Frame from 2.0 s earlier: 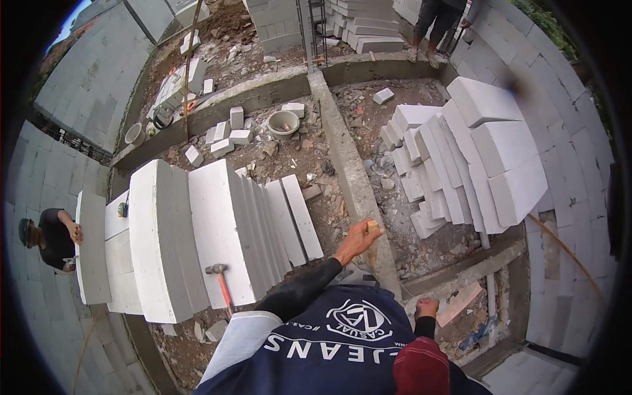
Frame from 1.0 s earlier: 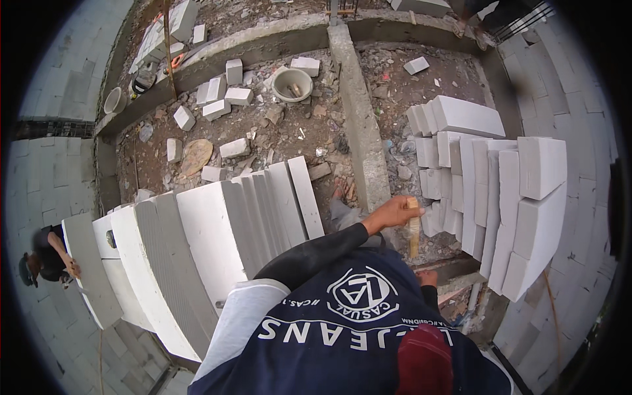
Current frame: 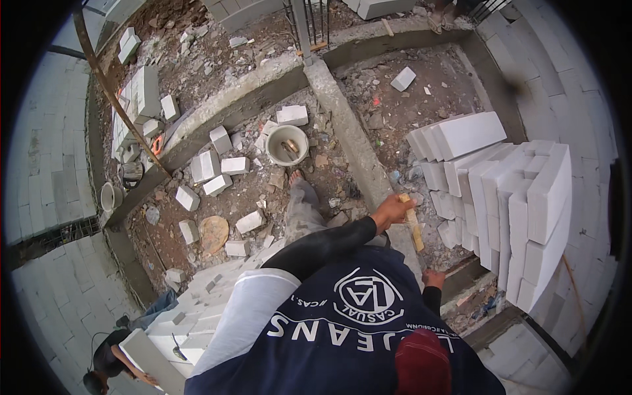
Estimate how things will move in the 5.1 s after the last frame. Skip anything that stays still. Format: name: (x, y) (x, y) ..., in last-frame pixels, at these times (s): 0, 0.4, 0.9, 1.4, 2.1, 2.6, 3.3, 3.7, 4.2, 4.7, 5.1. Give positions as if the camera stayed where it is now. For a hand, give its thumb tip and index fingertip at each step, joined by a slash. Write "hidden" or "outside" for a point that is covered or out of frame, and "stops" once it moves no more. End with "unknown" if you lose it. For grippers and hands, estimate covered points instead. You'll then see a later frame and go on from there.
small wooden stick (string winder): (413, 223) (406, 268) (357, 253) (347, 254) (360, 211) stops
thin white string line: hidden hidden (420, 287) (416, 291) hidden hidden (410, 214) (327, 130) (329, 113) (343, 110) (344, 105)
left hand: (420, 203)/(416, 209) (411, 227)/(410, 222) (387, 213)/(396, 214) (387, 216)/(392, 226) (275, 156)/(279, 148) (256, 132)/(246, 137) (256, 83)/(248, 89) (275, 72)/(273, 79) (325, 103)/(326, 106) (337, 99)/(338, 100) (339, 97)/(340, 97)
right hand: (435, 270)/(436, 273) (423, 278)/(422, 282) (413, 275)/(418, 272) (407, 274)/(412, 273) (393, 251)/(396, 249) (417, 225)/(419, 227) (392, 190)/(399, 197) (314, 108)/(326, 118) (298, 97)/(306, 99) (312, 203)/(315, 207) (334, 207)/(341, 210)

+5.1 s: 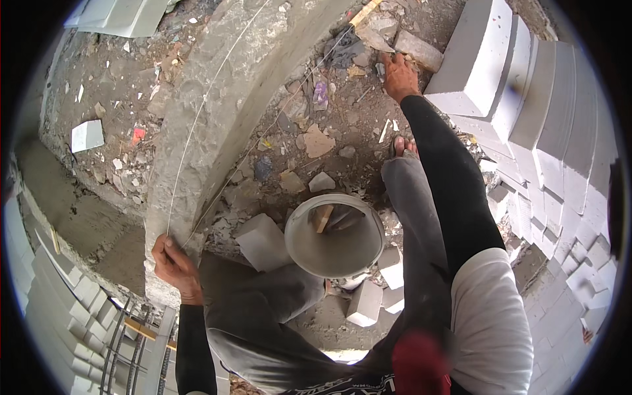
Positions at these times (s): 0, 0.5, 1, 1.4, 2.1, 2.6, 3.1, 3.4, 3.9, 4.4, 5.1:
thin white string line: (171, 209) (191, 190) (202, 341) outside (185, 381) (204, 372) (177, 333) (171, 337) (167, 361) (196, 344) (212, 367)
crumpled white scrap: (381, 69) (286, 289) hidden hidden hidden hidden hidden hidden hidden hidden hidden
left hand: (166, 239)/(164, 233) (185, 222)/(183, 219) (204, 316)/(203, 306) outside/(198, 387) (168, 362)/(169, 352) (178, 350)/(180, 341) (176, 338)/(180, 330) (179, 341)/(185, 335) (182, 375)/(184, 369) (193, 379)/(197, 379) (192, 378)/(191, 381)
right hand: (390, 72)/(387, 57) (329, 185)/(334, 176) (137, 379)/(138, 338) (219, 384)/(218, 366) outside outside/(237, 389) (173, 335)/(175, 326) (160, 337)/(163, 332) (159, 356)/(157, 345) (274, 278)/(265, 266) (275, 324)/(278, 322)

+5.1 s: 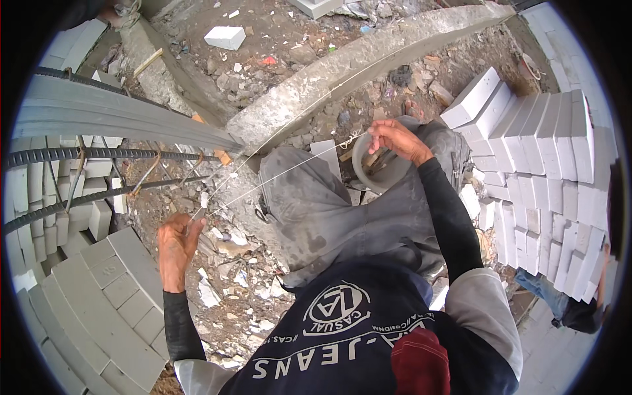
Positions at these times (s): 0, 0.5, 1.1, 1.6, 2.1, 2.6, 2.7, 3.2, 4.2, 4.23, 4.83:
thin white string line: (267, 183) (257, 191) (245, 205) (271, 200) (285, 189) (288, 180) (286, 181) (253, 222) (261, 176) (262, 177) (254, 215)
left hand: (200, 220)/(188, 230) (199, 219)/(208, 210) (215, 229)/(225, 235) (221, 245)/(228, 248) (225, 241)/(230, 251) (226, 225)/(229, 239) (224, 225)/(228, 235) (228, 206)/(231, 214) (235, 199)/(244, 202) (236, 199)/(245, 202) (215, 198)/(224, 199)
right hand: (373, 129)/(371, 136) (333, 163)/(326, 168) (265, 231)/(276, 240) (221, 241)/(228, 253) (221, 230)/(225, 242) (254, 220)/(257, 235) (250, 221)/(260, 236) (271, 202)/(283, 219) (251, 241)/(274, 245) (252, 242)/(274, 246) (269, 206)/(288, 223)

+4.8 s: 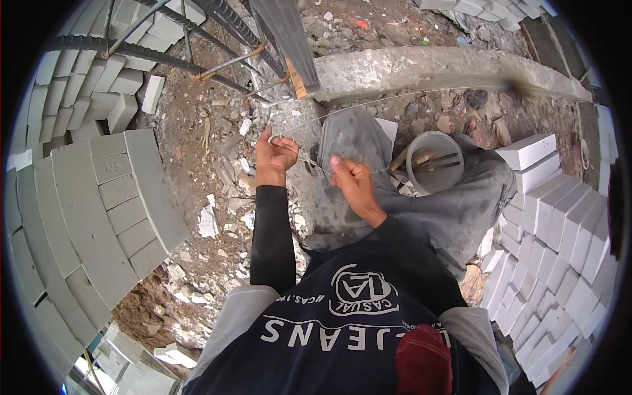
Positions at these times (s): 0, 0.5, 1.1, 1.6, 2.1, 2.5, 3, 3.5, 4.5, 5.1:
thin white string line: (306, 160) (360, 112) (311, 124) (325, 130) (280, 87) (366, 64) (379, 65) (364, 70) (388, 66) (390, 65)
left hand: (267, 127)/(276, 132) (297, 111)/(297, 118) (269, 125)/(271, 147) (271, 154)/(278, 156) (273, 98)/(280, 91) (266, 91)/(270, 85) (273, 74)/(289, 74) (280, 86)/(289, 86) (281, 110)/(274, 99) (293, 102)/(290, 106)
right hand: (335, 157)/(344, 181) (321, 194)/(339, 214) (355, 120)/(355, 99) (360, 61)/(357, 68) (299, 51)/(307, 56) (286, 78)/(297, 73) (297, 69)/(301, 70) (300, 80)/(292, 82) (326, 73)/(321, 75) (336, 76)/(330, 72)

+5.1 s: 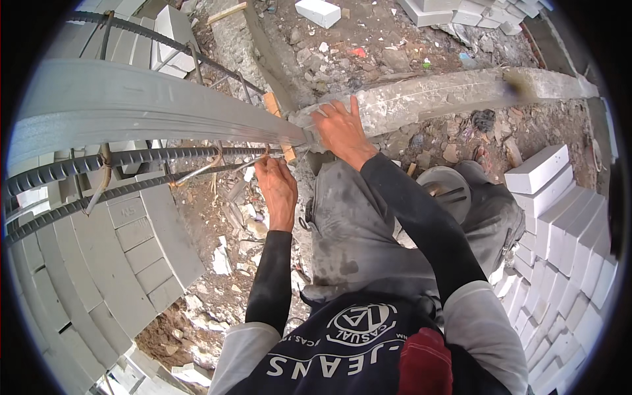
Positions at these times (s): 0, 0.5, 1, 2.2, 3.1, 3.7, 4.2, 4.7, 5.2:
thin white string line: (380, 108) (296, 166) (280, 163) (267, 174) (296, 158) (310, 143) (329, 97) (345, 125) (303, 174)
left hand: (282, 161)/(280, 164) (278, 165)/(284, 170) (274, 166)/(277, 175) (261, 188)/(269, 186) (269, 177)/(274, 176) (271, 175)/(277, 171) (267, 185)/(270, 184) (261, 218)/(263, 212) (282, 281)/(285, 276)
right hand: (324, 127)/(318, 123) (318, 174)/(314, 166) (280, 190)/(279, 180) (268, 203)/(272, 206) (316, 146)/(323, 145) (345, 124)/(344, 127) (313, 85)/(306, 87) (323, 153)/(323, 152) (280, 200)/(286, 186)

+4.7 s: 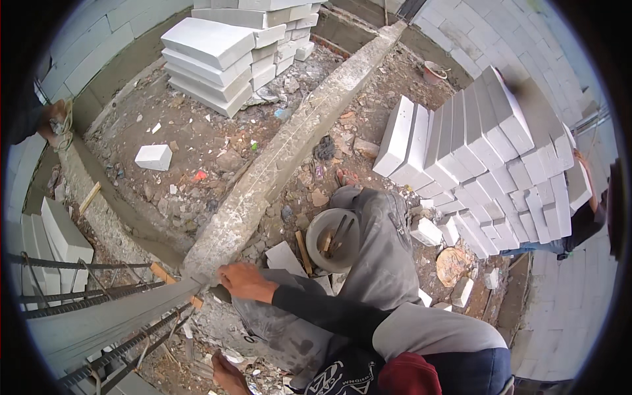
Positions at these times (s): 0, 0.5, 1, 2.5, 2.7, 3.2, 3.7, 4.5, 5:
thin white string line: (225, 247) (223, 304) (215, 260) (232, 274) (230, 274) (218, 277) (218, 256) (207, 288) (206, 280)
left hand: (220, 356)/(219, 351) (278, 390)/(277, 385) (250, 381)/(234, 379) (215, 325)/(205, 326) (217, 328)/(207, 328) (215, 324)/(205, 324) (191, 322)/(198, 325) (204, 301)/(208, 300) (197, 302)/(200, 302)
right hand: (224, 280)/(224, 279) (220, 335)/(216, 322) (229, 336)/(219, 331) (229, 341)/(223, 335) (231, 334)/(228, 331) (232, 329)/(231, 329) (231, 319)/(228, 316) (227, 294)/(217, 279) (213, 242)/(212, 235)

